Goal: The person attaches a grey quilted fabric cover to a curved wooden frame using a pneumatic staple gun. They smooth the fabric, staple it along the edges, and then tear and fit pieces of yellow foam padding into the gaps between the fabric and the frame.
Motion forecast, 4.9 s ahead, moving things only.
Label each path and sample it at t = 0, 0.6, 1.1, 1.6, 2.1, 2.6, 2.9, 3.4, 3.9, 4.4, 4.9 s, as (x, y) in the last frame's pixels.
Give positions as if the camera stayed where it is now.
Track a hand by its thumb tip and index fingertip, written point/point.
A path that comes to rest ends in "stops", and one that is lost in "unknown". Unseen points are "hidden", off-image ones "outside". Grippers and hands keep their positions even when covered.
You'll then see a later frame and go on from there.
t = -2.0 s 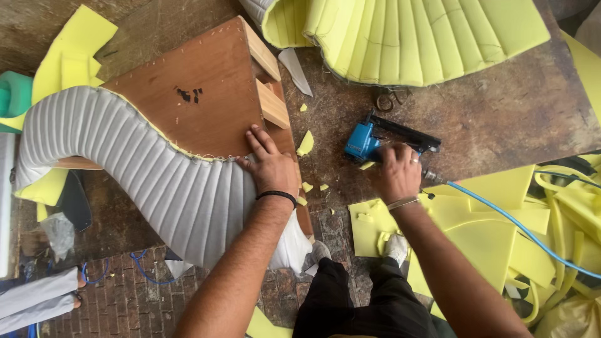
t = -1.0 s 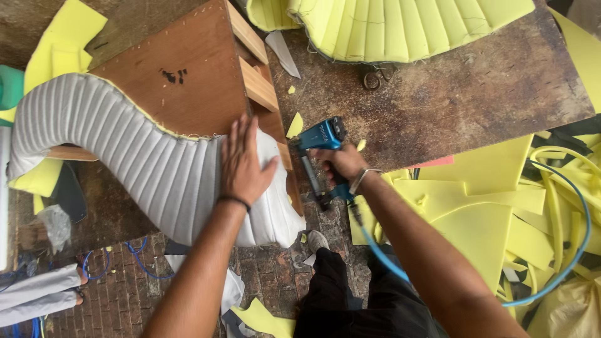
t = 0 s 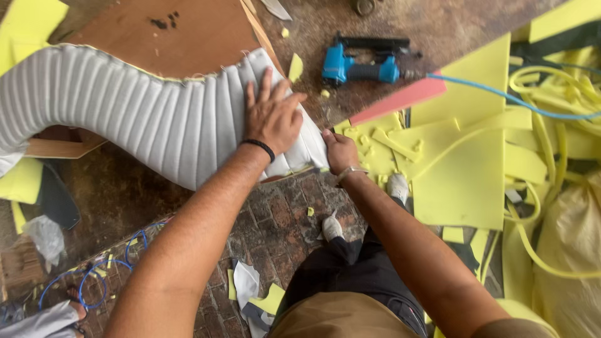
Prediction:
blue pneumatic staple gun: (364, 64) (364, 64) (364, 64) (364, 64) (364, 64) (364, 64) (353, 62) (368, 126) (319, 142) (372, 87) outside
curved wooden frame: (164, 56) (164, 56) (164, 56) (164, 56) (164, 56) (164, 56) (220, 122) (183, 149) (136, 128) (99, 139) (106, 137)
grey quilted fabric cover: (150, 117) (137, 110) (147, 98) (153, 87) (145, 89) (167, 119) (195, 122) (141, 111) (59, 90) (0, 103) outside
left hand: (296, 115)/(302, 100) (302, 99)/(299, 79) (315, 151)/(308, 149) (293, 152)/(302, 145) (324, 144)/(308, 145) (309, 158)/(295, 163) (305, 155)/(282, 149) (256, 132)/(242, 125) (259, 85)/(236, 95) (208, 104)/(203, 99) (21, 127)/(36, 94)
right hand: (325, 134)/(321, 141) (325, 136)/(324, 136) (324, 128)/(326, 128) (332, 121)/(335, 121) (330, 120)/(330, 123) (352, 94)/(352, 87) (381, 86)/(369, 54) (379, 148)/(385, 124) (355, 136)/(313, 106) (362, 126)/(360, 78) (80, 106)/(13, 27)

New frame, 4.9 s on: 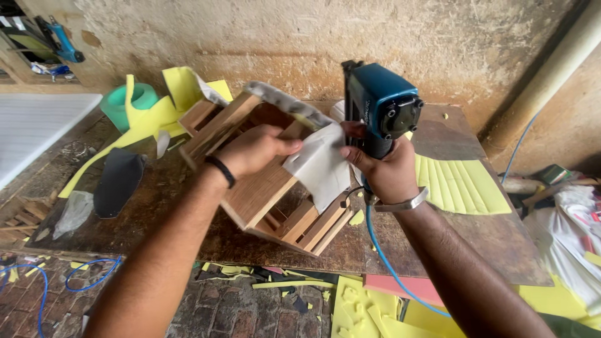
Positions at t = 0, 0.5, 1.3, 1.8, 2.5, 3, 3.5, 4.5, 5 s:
blue pneumatic staple gun: (379, 115) (366, 65) (447, 84) (441, 77) (434, 71) (424, 81) (373, 200) (432, 244) (444, 254)
curved wooden frame: (268, 174) (254, 150) (275, 139) (280, 134) (282, 133) (290, 135) (307, 154) (309, 202) (263, 209)
grey quilted fabric cover: (296, 113) (317, 135) (342, 121) (355, 118) (363, 109) (362, 116) (357, 115) (264, 175) (201, 201)
left hand: (297, 145)/(295, 141) (349, 104)/(330, 94) (356, 84)/(340, 77) (365, 83)/(351, 75) (333, 61)/(341, 52) (331, 61)/(339, 51) (327, 75)/(330, 65) (209, 207)/(191, 197) (130, 299)/(123, 301)
right hand: (343, 151)/(351, 127) (347, 93)/(349, 84) (444, 112)/(450, 107) (442, 107)/(458, 101) (448, 102)/(446, 95) (435, 112)/(449, 110) (378, 217)/(380, 213) (435, 248)/(433, 228) (321, 201)/(321, 199)

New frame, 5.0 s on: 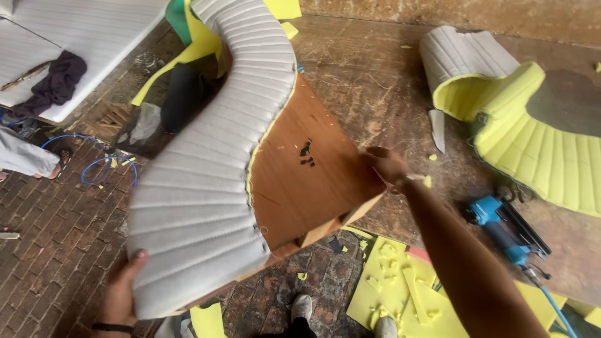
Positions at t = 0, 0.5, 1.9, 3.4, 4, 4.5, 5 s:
blue pneumatic staple gun: (507, 230) (507, 230) (507, 230) (507, 230) (489, 201) (435, 129) (437, 116)
curved wooden frame: (286, 164) (290, 180) (282, 120) (292, 112) stops
grey quilted fabric cover: (216, 146) (247, 129) (312, 101) (330, 78) (347, 60) (347, 74) (349, 71)
left hand: (141, 254)/(142, 246) (134, 203)/(130, 218) (386, 67)/(374, 57) (432, 65)/(441, 47) (425, 72)/(441, 64) (432, 76)/(447, 68) (424, 83)/(452, 63)
right hand: (363, 155)/(364, 150) (341, 180)/(350, 193) (474, 74)/(444, 87) (439, 79)/(427, 84) (484, 170)/(514, 148) (451, 98)/(447, 100) (442, 101)/(441, 103)

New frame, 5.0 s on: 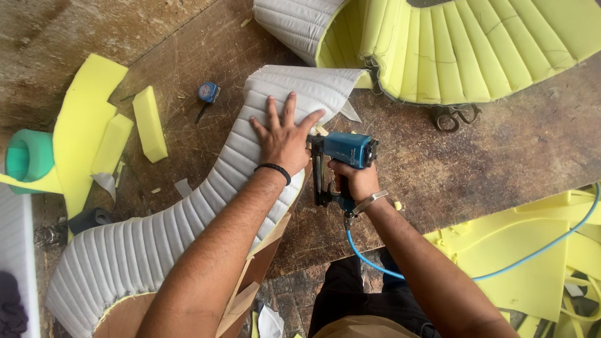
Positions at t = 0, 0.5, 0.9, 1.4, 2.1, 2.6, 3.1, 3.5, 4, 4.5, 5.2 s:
blue pneumatic staple gun: (342, 167) (396, 185) (382, 194) (382, 194) (398, 206) (343, 291) (305, 308) (300, 322) (363, 253) (336, 223) (336, 223)
curved wooden frame: (244, 272) (244, 272) (244, 272) (244, 272) (244, 272) (244, 272) (244, 272) (198, 323) (173, 276) stops
grey quilted fabric cover: (207, 207) (202, 238) (190, 240) (171, 237) (191, 260) (188, 244) (191, 254) (191, 244) (175, 259) (176, 232) (194, 214)
left hand: (303, 151)/(322, 112) (205, 184)/(200, 167) (205, 183)/(202, 167) (222, 178)/(205, 152) (265, 258)/(249, 216) (272, 247)/(263, 204) (277, 245)/(264, 202) (268, 236)/(262, 191) (260, 238)/(236, 205) (273, 178)/(248, 146) (284, 166)/(266, 131)
right hand: (334, 165)/(336, 161) (364, 194)/(379, 171) (245, 237)/(258, 253) (272, 227)/(277, 240) (387, 215)/(407, 175) (349, 265)/(351, 237) (312, 277)/(308, 256) (310, 279)/(307, 253) (352, 226)/(356, 196) (298, 145)/(288, 144) (301, 135)/(290, 133)

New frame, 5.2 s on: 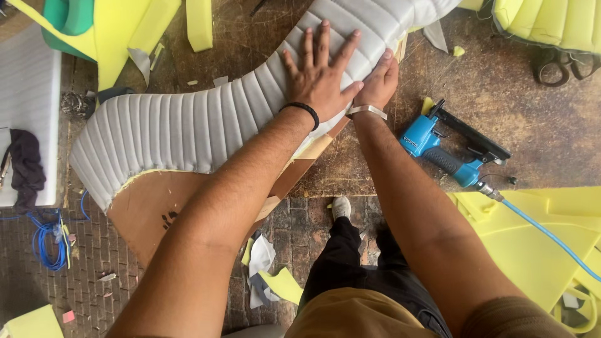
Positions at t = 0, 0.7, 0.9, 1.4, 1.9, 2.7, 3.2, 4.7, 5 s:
blue pneumatic staple gun: (451, 148) (451, 148) (451, 148) (395, 118) outside (406, 47) (433, 43) (413, 101) (488, 94)
curved wooden frame: (188, 188) (188, 188) (188, 188) (188, 188) (188, 188) (188, 188) (188, 188) (201, 174) (202, 165)
grey quilted fabric cover: (239, 117) (252, 102) (249, 95) (230, 110) (242, 104) (246, 100) (243, 98) (226, 96) (225, 92)
left hand: (358, 86)/(352, 32) (369, 77)/(366, 12) (374, 55)/(385, 4) (327, 76)/(343, 34) (327, 65)/(342, 20) (343, 64)/(338, 15) (329, 69)/(337, 12) (307, 69)/(300, 32) (315, 82)/(296, 29)
right hand: (389, 54)/(374, 50) (376, 55)/(369, 65) (406, 118)/(410, 113) (392, 152)/(415, 129) (379, 87)/(373, 81) (389, 91)/(369, 94) (380, 113)/(376, 100) (398, 131)/(413, 119) (463, 121)/(483, 86)

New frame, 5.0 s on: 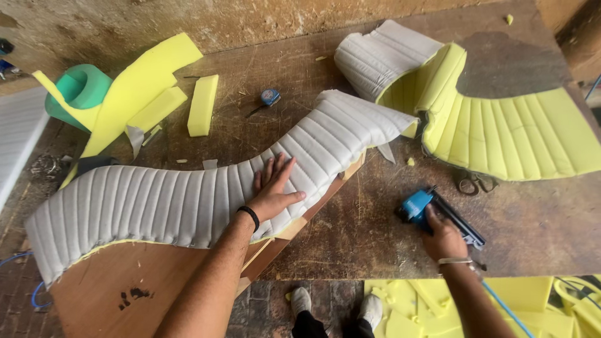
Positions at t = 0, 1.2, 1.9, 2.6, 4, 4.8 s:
blue pneumatic staple gun: (436, 216) (379, 325) (379, 325) (379, 325) hidden hidden
curved wooden frame: (178, 268) (146, 228) outside outside outside outside
grey quilted fabric cover: (225, 199) (214, 200) (205, 308) outside outside outside
left hand: (304, 196)/(290, 156) (287, 144)/(275, 160) (234, 256)/(222, 266) outside outside outside
right hand: (418, 231)/(426, 206) (334, 123)/(362, 103) (381, 119)/(382, 118) (502, 249)/(471, 248) outside outside

